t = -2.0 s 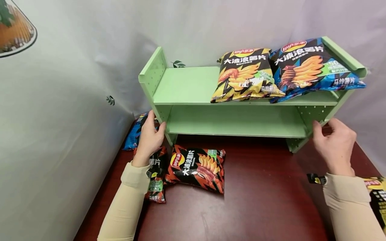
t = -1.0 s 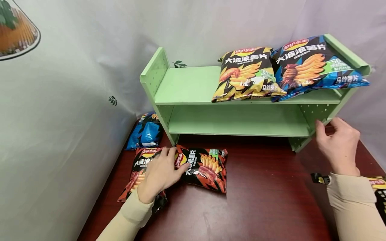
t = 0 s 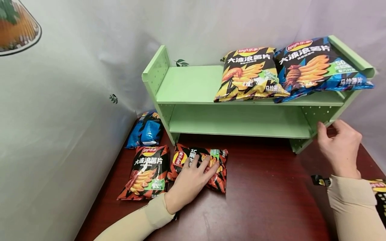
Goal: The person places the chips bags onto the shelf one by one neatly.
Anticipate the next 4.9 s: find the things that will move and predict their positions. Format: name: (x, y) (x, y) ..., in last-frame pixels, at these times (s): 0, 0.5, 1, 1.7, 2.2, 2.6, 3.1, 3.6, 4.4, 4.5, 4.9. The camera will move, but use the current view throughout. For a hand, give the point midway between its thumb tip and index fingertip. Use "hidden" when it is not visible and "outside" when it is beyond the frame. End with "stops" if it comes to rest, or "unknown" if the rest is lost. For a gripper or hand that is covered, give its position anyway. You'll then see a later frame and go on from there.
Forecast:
red and black chips bag: (200, 167) (204, 169) (223, 182) (226, 182) (225, 179) (225, 179) (224, 178) (219, 179) stops
left hand: (209, 168) (214, 173) (225, 195) (219, 201) (235, 211) (233, 200) (225, 195) (205, 196) (197, 171) (197, 173) (200, 178)

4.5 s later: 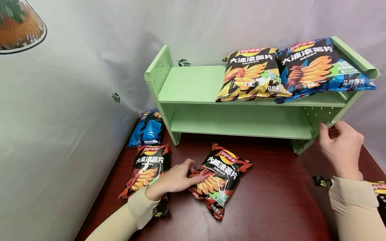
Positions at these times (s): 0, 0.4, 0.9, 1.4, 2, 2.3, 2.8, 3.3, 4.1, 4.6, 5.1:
red and black chips bag: (218, 178) (220, 179) (219, 178) (218, 178) (214, 179) (208, 182) (194, 157) (182, 110) (190, 84) stops
left hand: (198, 172) (201, 177) (202, 180) (200, 180) (193, 178) (185, 178) (168, 158) (159, 118) (165, 89) (159, 96) (193, 99)

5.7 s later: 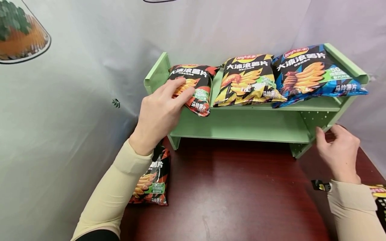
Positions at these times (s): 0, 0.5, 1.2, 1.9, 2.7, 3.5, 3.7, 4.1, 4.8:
red and black chips bag: (189, 87) (187, 79) (186, 82) stops
left hand: (184, 91) (183, 79) (184, 94) (175, 109) (162, 160) (153, 193) (153, 194) (152, 189) (146, 184)

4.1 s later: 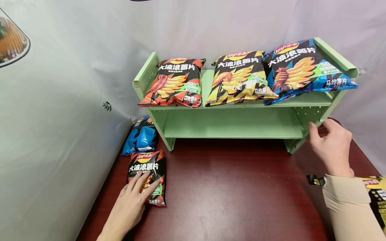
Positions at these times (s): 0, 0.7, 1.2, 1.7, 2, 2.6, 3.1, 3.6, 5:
red and black chips bag: (145, 178) (145, 175) (144, 180) (153, 190) (160, 186) (170, 164) (183, 136) (183, 123) (184, 122)
left hand: (147, 192) (140, 187) (133, 192) (139, 203) (146, 201) (160, 179) (178, 146) (183, 122) (182, 126)

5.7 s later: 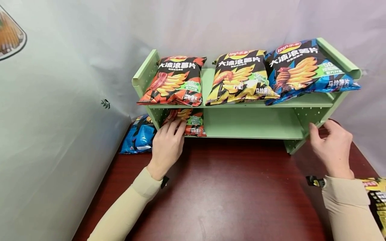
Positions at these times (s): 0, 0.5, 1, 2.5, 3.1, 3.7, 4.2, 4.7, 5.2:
blue and black chips bag: (138, 135) (138, 135) (138, 135) (145, 131) (142, 137) (139, 159) (149, 176) (193, 180) (219, 182)
left hand: (181, 127) (161, 141) (142, 146) (140, 139) (128, 146) (120, 170) (126, 185) (170, 184) (198, 182)

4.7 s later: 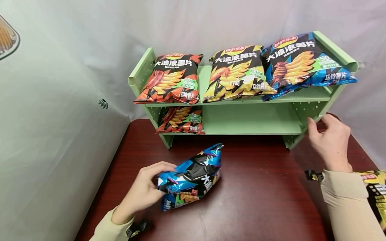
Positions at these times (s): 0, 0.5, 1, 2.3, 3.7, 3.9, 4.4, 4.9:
blue and black chips bag: (191, 178) (218, 179) (220, 179) (221, 179) (220, 179) (220, 179) (234, 176) (238, 143)
left hand: (169, 183) (197, 179) (203, 180) (207, 194) (214, 192) (215, 192) (226, 196) (238, 159)

